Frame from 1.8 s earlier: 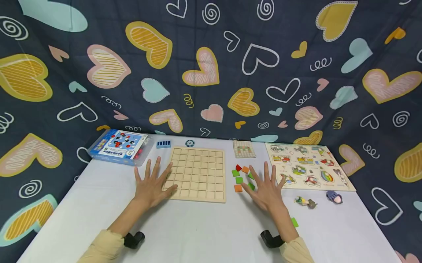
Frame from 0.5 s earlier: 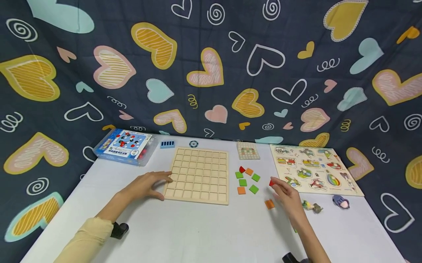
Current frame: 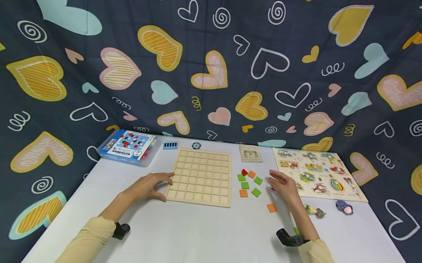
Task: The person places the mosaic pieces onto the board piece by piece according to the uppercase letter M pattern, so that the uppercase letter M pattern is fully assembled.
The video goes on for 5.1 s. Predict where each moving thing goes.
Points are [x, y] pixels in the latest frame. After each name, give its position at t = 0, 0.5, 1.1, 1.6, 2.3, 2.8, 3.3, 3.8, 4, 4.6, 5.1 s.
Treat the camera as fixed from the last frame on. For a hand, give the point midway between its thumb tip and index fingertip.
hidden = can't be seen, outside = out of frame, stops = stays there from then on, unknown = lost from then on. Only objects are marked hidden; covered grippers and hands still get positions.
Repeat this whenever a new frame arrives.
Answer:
red quarter-circle mosaic piece: [245, 172] [245, 172] [240, 168] [239, 168] [233, 167] [216, 167] [198, 166] [189, 166] stops
right hand: [268, 175] [246, 171] [241, 167] [239, 167] [232, 167] [216, 165] [197, 165] [188, 165] [187, 165] [187, 166] [207, 163]

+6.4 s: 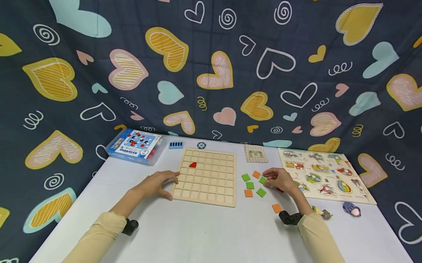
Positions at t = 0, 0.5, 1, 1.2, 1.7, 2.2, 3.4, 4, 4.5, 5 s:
green square mosaic piece: [263, 180] [266, 178] [265, 174] [261, 173] [247, 169] [231, 166] [203, 165] stops
right hand: [261, 179] [265, 178] [265, 173] [261, 172] [247, 169] [230, 165] [203, 165] [200, 165] [210, 164] [238, 169]

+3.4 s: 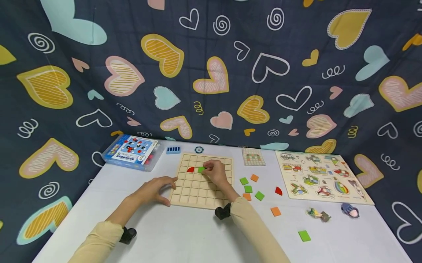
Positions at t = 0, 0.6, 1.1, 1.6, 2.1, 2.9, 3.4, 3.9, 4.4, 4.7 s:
orange square mosaic piece: [255, 178] [255, 178] [255, 178] [255, 178] [255, 178] [251, 174] [232, 172] [216, 171] [212, 170] [211, 170]
right hand: [200, 169] [198, 169] [207, 168] [236, 173] [256, 176] [251, 174] [232, 172] [215, 170] [211, 169] [210, 169]

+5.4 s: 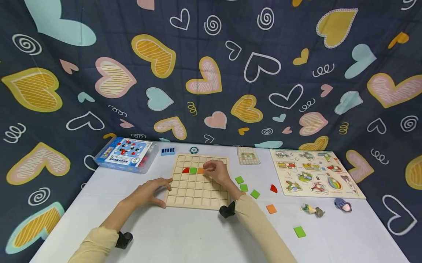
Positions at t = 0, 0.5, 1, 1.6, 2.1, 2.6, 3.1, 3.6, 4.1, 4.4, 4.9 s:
green square mosaic piece: [299, 232] [299, 232] [299, 232] [299, 232] [300, 230] [297, 227] [270, 206] [247, 184] [226, 173] [219, 172] [211, 171]
right hand: [201, 169] [211, 170] [249, 185] [296, 225] [301, 232] [298, 228] [271, 206] [247, 184] [227, 172] [219, 171] [210, 169]

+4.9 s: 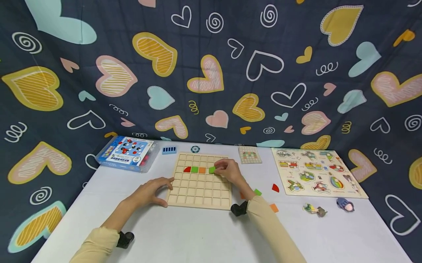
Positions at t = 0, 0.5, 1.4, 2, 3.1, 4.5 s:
red quarter-circle mosaic piece: [275, 188] [275, 188] [275, 188] [276, 187] [269, 185] [261, 177]
right hand: [212, 168] [210, 169] [234, 172] [270, 185] [264, 183] [260, 178]

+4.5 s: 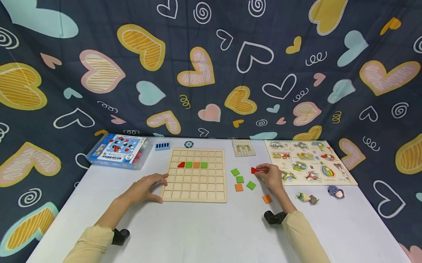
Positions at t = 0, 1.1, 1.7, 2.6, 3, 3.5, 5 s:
red quarter-circle mosaic piece: [255, 170] [230, 166] [213, 166] stops
green square mosaic piece: [251, 186] [251, 186] [251, 186] [251, 186] [251, 186] [251, 186] [230, 176]
right hand: [254, 171] [229, 167] [212, 166] [216, 165] [235, 168] [250, 177] [231, 177]

